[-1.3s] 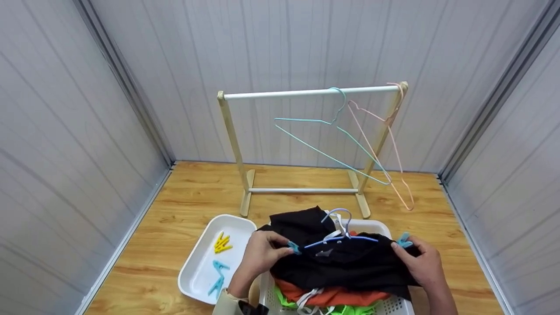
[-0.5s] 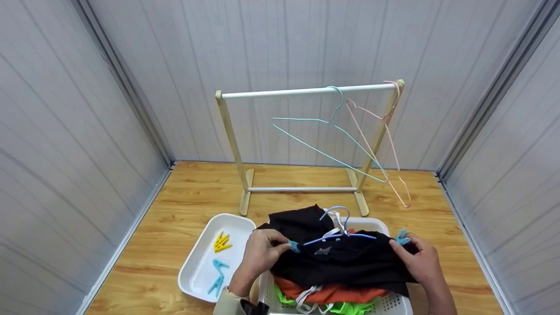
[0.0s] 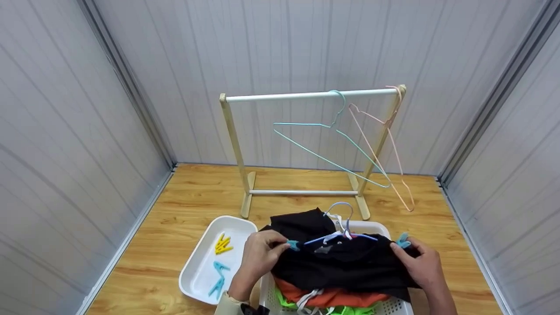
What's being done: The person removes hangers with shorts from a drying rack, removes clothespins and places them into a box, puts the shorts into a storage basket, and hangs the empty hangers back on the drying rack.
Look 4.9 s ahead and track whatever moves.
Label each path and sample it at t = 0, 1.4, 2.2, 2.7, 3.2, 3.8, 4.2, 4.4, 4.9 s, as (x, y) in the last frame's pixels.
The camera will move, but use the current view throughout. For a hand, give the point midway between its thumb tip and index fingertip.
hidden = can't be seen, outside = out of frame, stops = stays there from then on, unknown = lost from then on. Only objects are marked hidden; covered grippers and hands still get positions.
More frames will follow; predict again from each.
light blue clothespin: (293, 245) (253, 236) (231, 236) (237, 239) stops
left hand: (286, 241) (247, 234) (230, 231) (223, 226) (234, 229) (268, 243) (278, 249) (280, 243) (287, 253)
right hand: (393, 244) (398, 243) (398, 244) (397, 243) (398, 244) (397, 247) (401, 253) stops

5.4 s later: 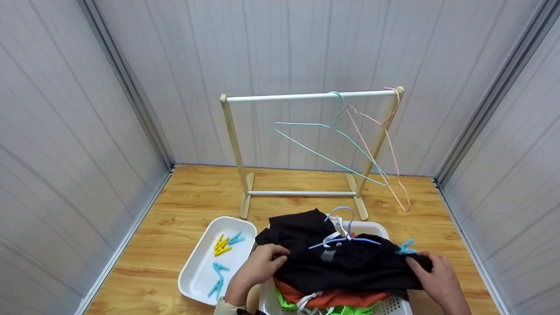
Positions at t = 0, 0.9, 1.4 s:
light blue clothespin: (406, 249) (403, 224) (399, 218)
black shorts: (348, 267) (357, 258) (356, 255)
blue wire hanger: (346, 239) (337, 223) (330, 227)
right hand: (410, 254) (430, 234) (432, 221)

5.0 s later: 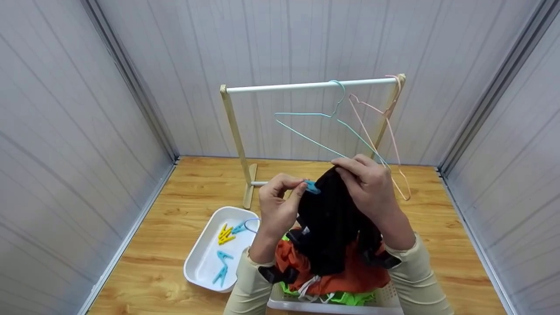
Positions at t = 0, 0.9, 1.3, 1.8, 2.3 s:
light blue clothespin: (311, 186) (276, 181) (257, 179) (230, 197) (225, 219)
blue wire hanger: (250, 224) (291, 223) stops
left hand: (303, 182) (270, 172) (254, 174) (233, 190) (225, 214)
right hand: (332, 163) (339, 163) (343, 164) (345, 166) (347, 167)

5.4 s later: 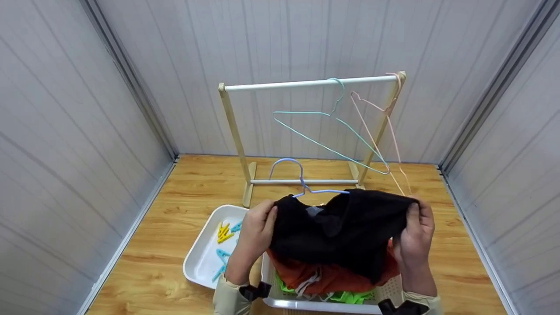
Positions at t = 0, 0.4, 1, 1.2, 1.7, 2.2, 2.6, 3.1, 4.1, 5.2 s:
black shorts: (339, 230) (339, 233) (333, 238) (328, 240) (327, 241) (329, 243) (332, 244) (335, 242) (340, 237) (341, 241)
blue wire hanger: (309, 192) (311, 197) (314, 202) (313, 203) (313, 205) (313, 208) (314, 208) (311, 205) (309, 197) (338, 194)
left hand: (274, 208) (282, 207) (283, 209) (283, 209) (284, 210) (283, 211) (285, 212) (281, 211) (282, 208) (306, 205)
right hand: (407, 198) (403, 203) (372, 195) (347, 200) (349, 205) (370, 206) (392, 210) (411, 218) (413, 226) (413, 217)

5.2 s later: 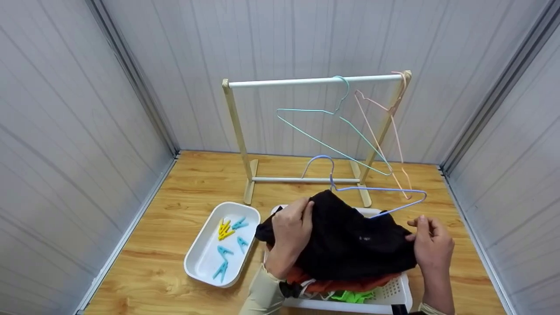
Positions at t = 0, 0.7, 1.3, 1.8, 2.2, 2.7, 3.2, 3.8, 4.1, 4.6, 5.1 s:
black shorts: (343, 240) (346, 246) (346, 249) (346, 250) (343, 250) (341, 253) (339, 249) stops
blue wire hanger: (341, 192) (362, 211) (364, 218) (364, 220) (368, 221) (383, 224) (397, 204) (386, 194) (370, 181) (352, 168) (327, 152)
left hand: (309, 203) (324, 207) (328, 209) (323, 208) (305, 207) (289, 214) (288, 227) (295, 238) (297, 237) (297, 234) (293, 233)
right hand: (415, 216) (429, 212) (436, 224) (431, 232) (443, 238) (462, 241) (473, 238) (457, 230) (446, 225) (414, 218) (375, 196)

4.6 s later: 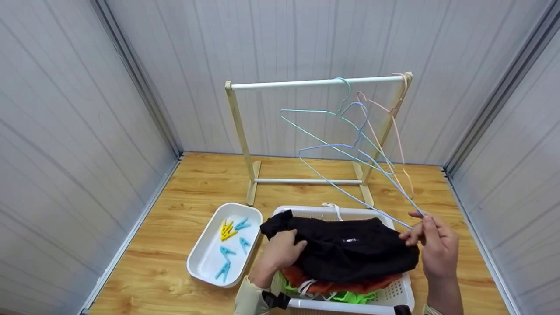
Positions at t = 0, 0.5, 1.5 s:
blue wire hanger: (353, 169) (328, 152) (291, 132)
right hand: (415, 219) (376, 196) (322, 166)

